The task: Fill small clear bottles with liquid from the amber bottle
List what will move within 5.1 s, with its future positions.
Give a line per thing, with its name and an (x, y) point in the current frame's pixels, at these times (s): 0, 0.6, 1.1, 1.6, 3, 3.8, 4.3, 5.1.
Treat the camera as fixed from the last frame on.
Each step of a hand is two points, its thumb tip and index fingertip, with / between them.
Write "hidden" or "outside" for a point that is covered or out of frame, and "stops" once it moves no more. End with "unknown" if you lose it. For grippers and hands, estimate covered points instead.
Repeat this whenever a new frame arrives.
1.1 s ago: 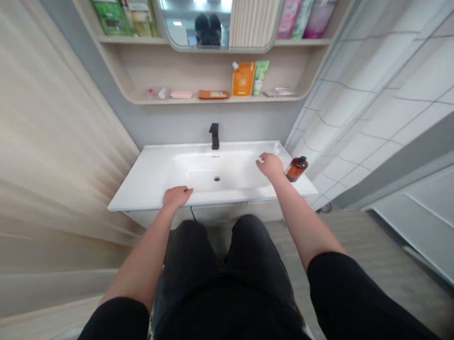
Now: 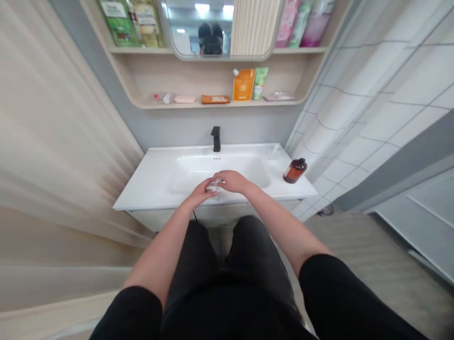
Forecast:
white pump cap with tube: hidden (216, 183) (212, 181) (211, 180) (211, 180) (209, 179) (207, 176) (195, 174)
left hand: (216, 192)/(215, 180) (217, 194)/(216, 184) (214, 189)/(213, 182) (217, 185)/(212, 179) (217, 187)/(212, 178) (213, 181)/(209, 179) (211, 180)/(208, 167) (198, 175)/(195, 170)
right hand: (218, 184)/(214, 182) (214, 198)/(215, 183) stops

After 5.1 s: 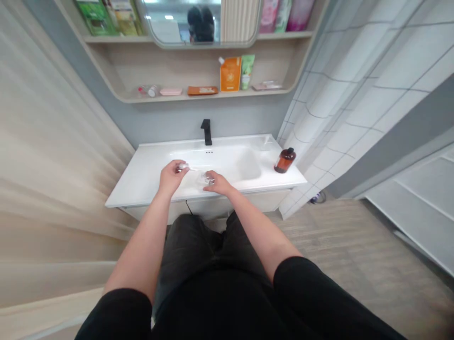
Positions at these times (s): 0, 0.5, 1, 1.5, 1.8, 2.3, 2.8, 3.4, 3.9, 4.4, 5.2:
small clear bottle: (205, 180) (205, 180) (214, 174) (268, 175) (272, 174) stops
white pump cap with tube: (184, 167) (155, 179) (130, 190) (136, 189) stops
amber bottle: (284, 161) (284, 161) (284, 161) (284, 161) (284, 161) (284, 161) (292, 158) (230, 177) (213, 177) (211, 176) (209, 178)
black screw cap: (291, 150) (291, 150) (291, 150) (291, 150) (291, 150) (291, 150) (299, 148) (232, 166) (212, 166) (209, 165) (206, 166)
left hand: (189, 168)/(185, 163) (144, 192)/(137, 192) (142, 191)/(131, 187) (187, 182)/(182, 171) (188, 183)/(185, 178) (188, 183)/(185, 181) (187, 184)/(186, 183) (187, 183)/(186, 183) (197, 175)/(197, 170) (210, 165)/(212, 162) (212, 168)/(207, 164)
right hand: (204, 189)/(204, 175) (204, 189)/(204, 175) (209, 182)/(216, 169) (263, 177)/(276, 171) (267, 175)/(282, 170) (286, 161)/(303, 156) (286, 155)/(296, 150) (226, 177)/(229, 161) (207, 180)/(212, 163) (204, 184)/(208, 164) (203, 185)/(206, 166)

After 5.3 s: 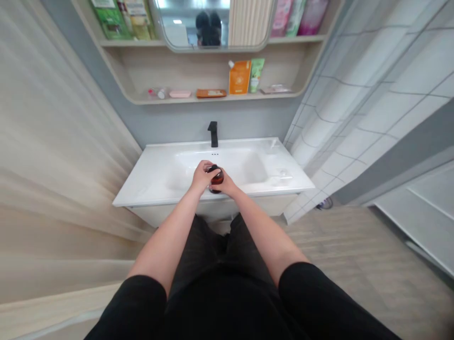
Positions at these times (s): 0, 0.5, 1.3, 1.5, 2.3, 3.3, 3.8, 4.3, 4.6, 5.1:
small clear bottle: (282, 178) (282, 178) (282, 178) (282, 178) (282, 178) (282, 178) (282, 178) (282, 178) (279, 174) (247, 172)
amber bottle: (216, 180) (216, 181) (216, 180) (215, 179) (215, 179) (214, 177) (202, 175) (191, 176) stops
black screw cap: (214, 168) (213, 168) (208, 163) (190, 171) (155, 192) stops
left hand: (218, 170)/(213, 165) (218, 170)/(213, 164) (211, 166)/(211, 160) (195, 172)/(192, 169) (159, 192)/(156, 192) (222, 182)/(212, 168) (210, 178)/(200, 167) (199, 178)/(188, 169) stops
right hand: (209, 188)/(211, 168) (209, 188)/(212, 168) (209, 188)/(212, 167) (208, 188)/(212, 167) (209, 189)/(212, 167) (208, 188)/(212, 168) (209, 191)/(214, 170) (283, 180)/(301, 173) (269, 174)/(292, 165) (241, 176)/(250, 166)

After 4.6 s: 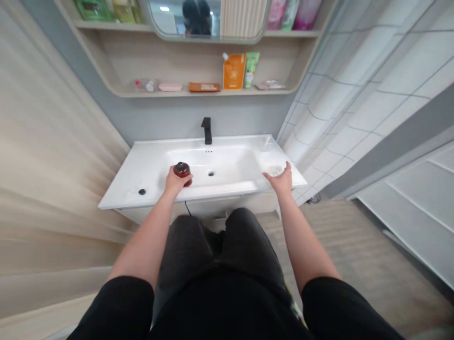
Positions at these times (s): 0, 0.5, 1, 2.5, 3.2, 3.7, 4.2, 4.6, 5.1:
small clear bottle: (275, 172) (244, 170) (210, 173) stops
left hand: (191, 176)/(180, 168) (191, 176)/(181, 168) (192, 177)/(182, 167) (196, 179)/(194, 168) stops
right hand: (264, 172)/(286, 162) (237, 174)/(246, 164) (205, 179)/(210, 167) stops

